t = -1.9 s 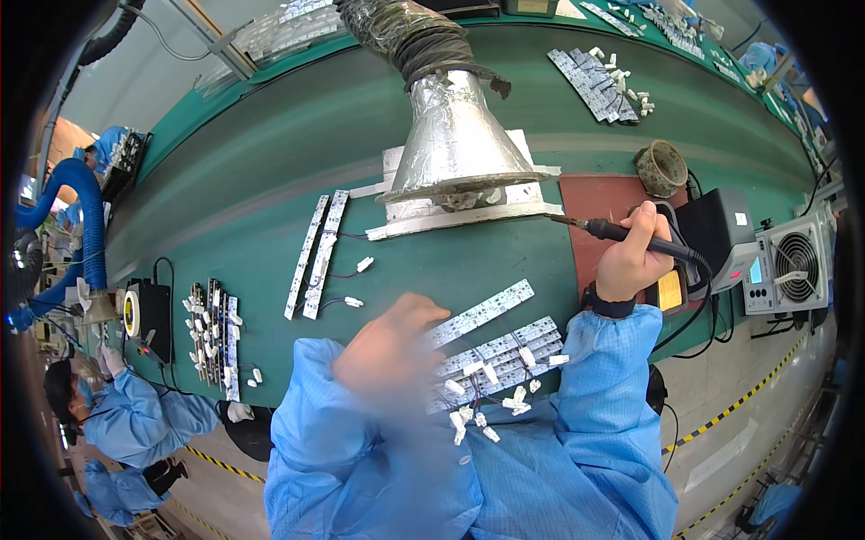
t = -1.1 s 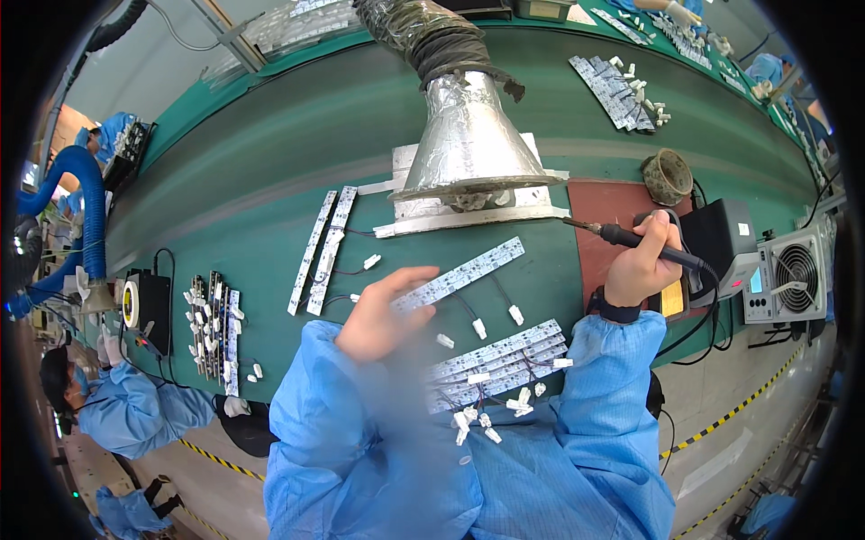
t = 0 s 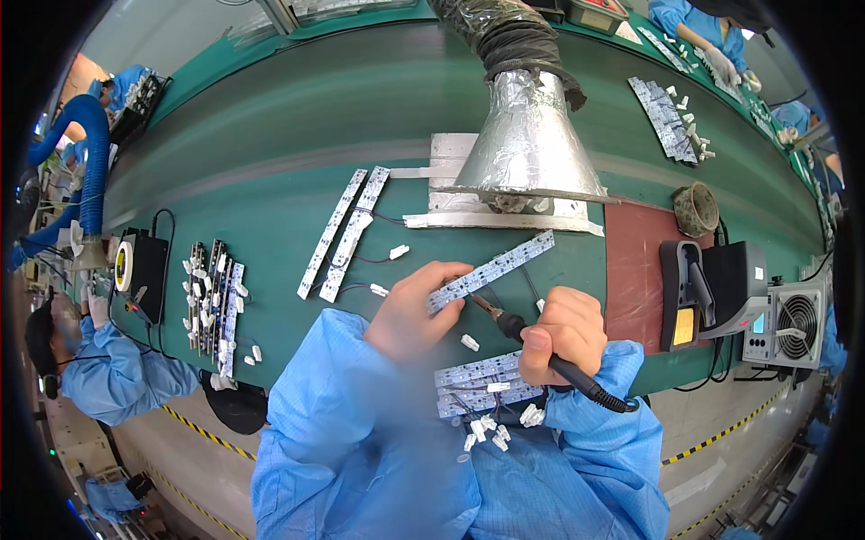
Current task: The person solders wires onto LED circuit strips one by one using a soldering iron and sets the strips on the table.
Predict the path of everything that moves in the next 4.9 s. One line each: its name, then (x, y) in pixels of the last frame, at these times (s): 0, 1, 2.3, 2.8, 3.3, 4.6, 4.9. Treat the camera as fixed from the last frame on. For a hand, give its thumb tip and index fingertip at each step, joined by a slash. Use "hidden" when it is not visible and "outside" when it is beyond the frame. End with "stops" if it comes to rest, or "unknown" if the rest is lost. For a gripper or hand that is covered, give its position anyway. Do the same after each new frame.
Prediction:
black soldering iron: (541, 346) (556, 343) hidden (630, 278) (622, 277) (637, 270) (647, 272)
white LED strip with wires: (492, 270) (491, 270) hidden (489, 270) (491, 268) (489, 269) (423, 286)
right hand: (529, 324)/(537, 333) (557, 318)/(557, 329) unknown

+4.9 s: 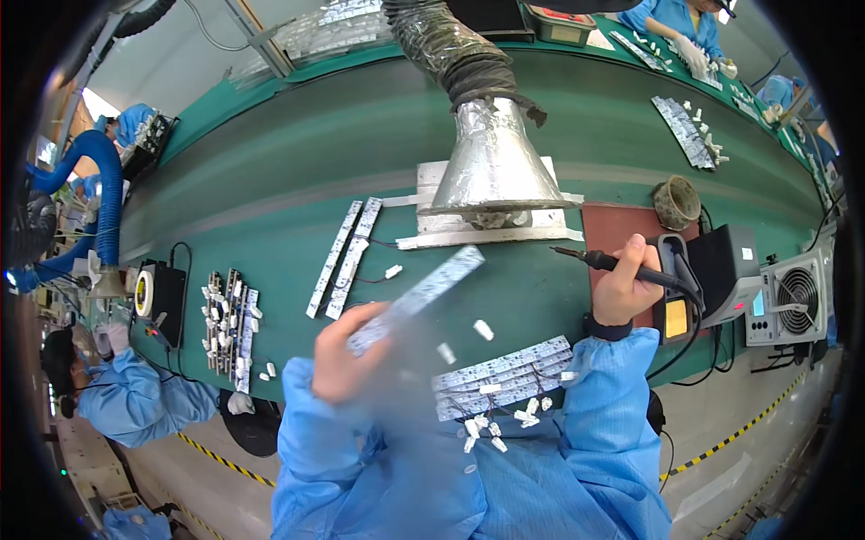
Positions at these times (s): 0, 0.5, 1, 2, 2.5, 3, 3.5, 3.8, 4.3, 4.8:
black soldering iron: (624, 267) (617, 267) (617, 266) (642, 264) (566, 323) (533, 333) (529, 332) (526, 332) (591, 296) (575, 299)
white LED strip with wires: (416, 300) (323, 246) stops
white LED strip with wires: (500, 360) (500, 360) (500, 360) (512, 322) (492, 276) stops
left hand: (385, 337)/(379, 302) (314, 280)/(307, 260) (465, 381)/(465, 347) (463, 340)/(469, 323) (456, 309)/(465, 277) (458, 307)/(467, 276) (458, 306)/(466, 276) (458, 306)/(465, 275) (454, 312)/(462, 276) (454, 312)/(464, 279)
right hand: (635, 234)/(614, 259) (629, 234)/(610, 258) (630, 233)/(610, 258) (663, 237)/(640, 259) (576, 294)/(570, 311) (520, 307)/(529, 322) (513, 307)/(526, 321) (511, 308)/(527, 322) (605, 263)/(596, 289) (572, 265)/(575, 296)

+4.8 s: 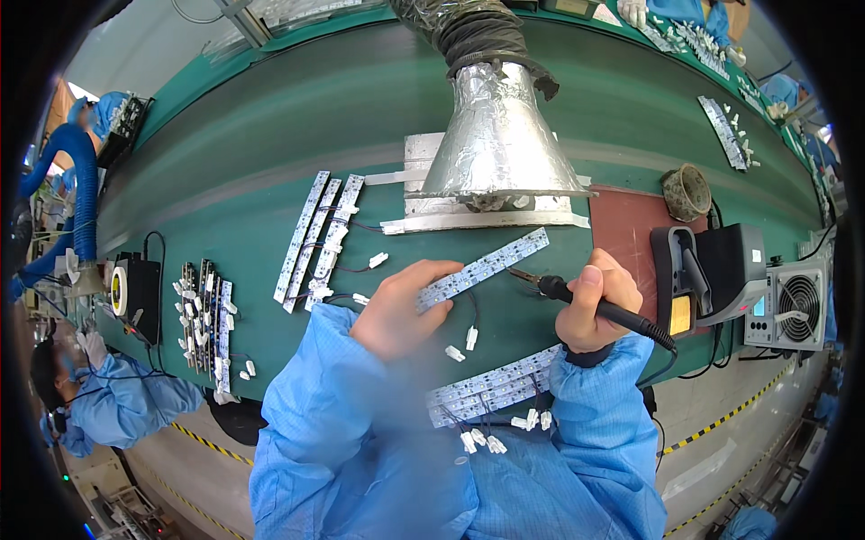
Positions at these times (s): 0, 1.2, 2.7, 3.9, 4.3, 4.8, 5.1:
black soldering iron: (584, 300) (626, 275) (637, 271) (722, 358) (729, 376) (705, 305) (705, 297)
white LED strip with wires: (482, 267) (485, 267) (484, 267) (481, 268) (478, 265) (487, 277) (512, 304)
left hand: (446, 305)/(457, 267) (444, 307)/(458, 269) (444, 307)/(457, 268) (444, 305)/(452, 266) (443, 302)/(449, 263) (445, 309)/(455, 269) (461, 327)/(479, 288)
right hand: (584, 262)/(583, 295) (638, 241)/(620, 264) (650, 239)/(628, 263) (755, 358)/(735, 357) (757, 387)/(737, 380) (717, 313)/(716, 314) (673, 339)/(673, 336)

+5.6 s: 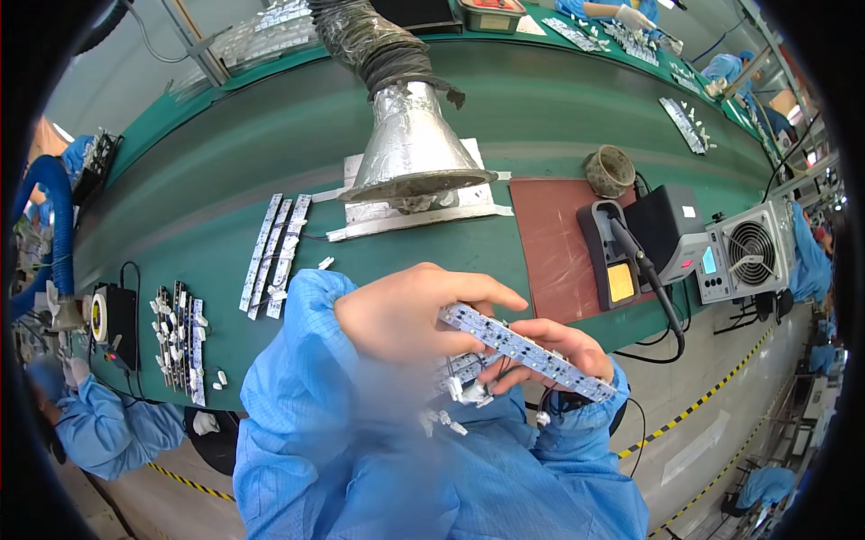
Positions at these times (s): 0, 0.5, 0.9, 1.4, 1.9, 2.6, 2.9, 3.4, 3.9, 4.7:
white LED strip with wires: (527, 352) (527, 337) (524, 333) (569, 319) (580, 326) (570, 336) stops
left hand: (475, 348)/(513, 305) (474, 289)/(495, 263) (507, 304)/(519, 295) (507, 317)/(527, 288) (506, 306)/(534, 292) (507, 314)/(533, 309) (505, 314)/(532, 310) (506, 315)/(531, 310) (496, 317)/(532, 308) (497, 317)/(533, 309)
right hand: (595, 349)/(504, 321) (524, 343)/(513, 322) (527, 337)/(514, 306) (563, 320)/(577, 290) (577, 323)/(585, 303) (572, 338)/(578, 308) (570, 340)/(574, 312) (565, 334)/(571, 305) stops

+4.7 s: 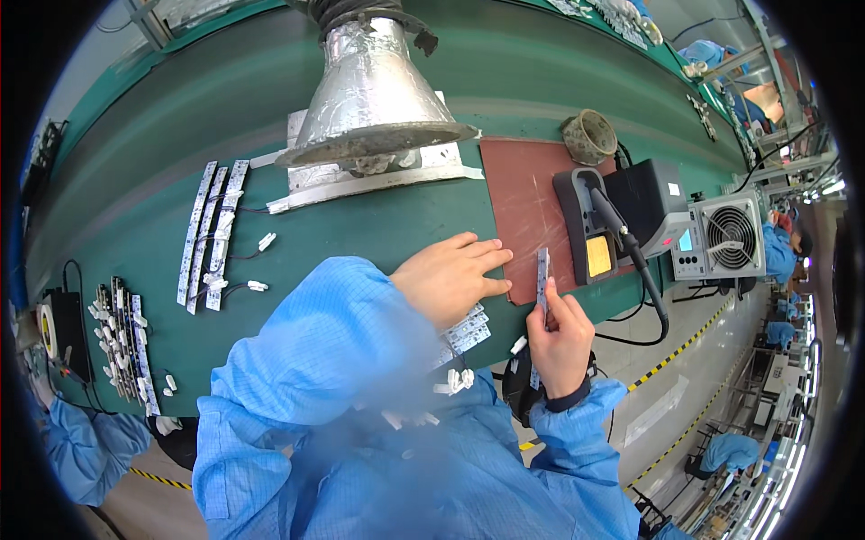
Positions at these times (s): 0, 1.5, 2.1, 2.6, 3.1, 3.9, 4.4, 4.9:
white LED strip with wires: (541, 313) (566, 346) (539, 319) (532, 319) (533, 319) (535, 313) (533, 315) (580, 346)
left hand: (465, 293)/(504, 283) (500, 360)/(500, 354) (494, 330)/(513, 305) (493, 331)/(512, 300) (490, 331)/(511, 300) (498, 330)/(510, 303) (495, 329)/(507, 305) (491, 335)/(512, 301)
right hand: (541, 308)/(548, 279) (569, 337)/(578, 300) (539, 311)/(551, 286) (534, 310)/(543, 287) (533, 308)/(543, 284) (534, 308)/(544, 284) (533, 307)/(542, 282) (581, 337)/(602, 306)

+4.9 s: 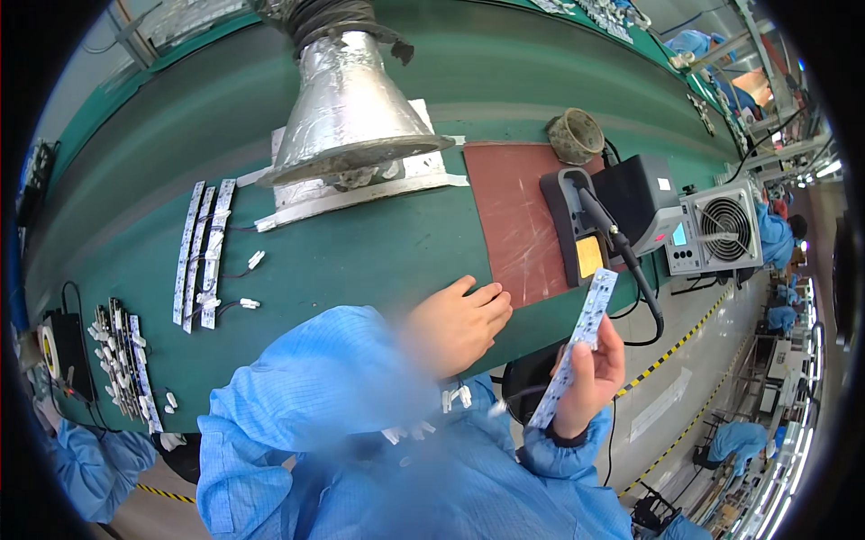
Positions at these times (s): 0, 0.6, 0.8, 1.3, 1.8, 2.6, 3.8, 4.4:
black soldering iron: (614, 235) (614, 235) (614, 235) (614, 235) (614, 235) (614, 235) (621, 239) (529, 275)
white LED strip with wires: (576, 350) (485, 377) (480, 378) (441, 428) (399, 448) (161, 294) (173, 257) (173, 257)
white LED strip with wires: hidden hidden hidden (405, 353) (405, 353) (405, 353) (404, 354) (372, 238)
left hand: (486, 342)/(506, 306) (490, 344)/(504, 320) (488, 334)/(504, 309) (397, 436)/(427, 393) (353, 478)/(359, 447) (189, 328)/(188, 301) (379, 389)/(372, 353) (350, 280)/(348, 242)
right hand: (575, 340)/(596, 309) (481, 388)/(501, 333) (482, 389)/(493, 331) (455, 409)/(423, 376) (444, 437)/(445, 423) (499, 355)/(501, 295) (655, 257)/(643, 261) (587, 257)/(531, 261)

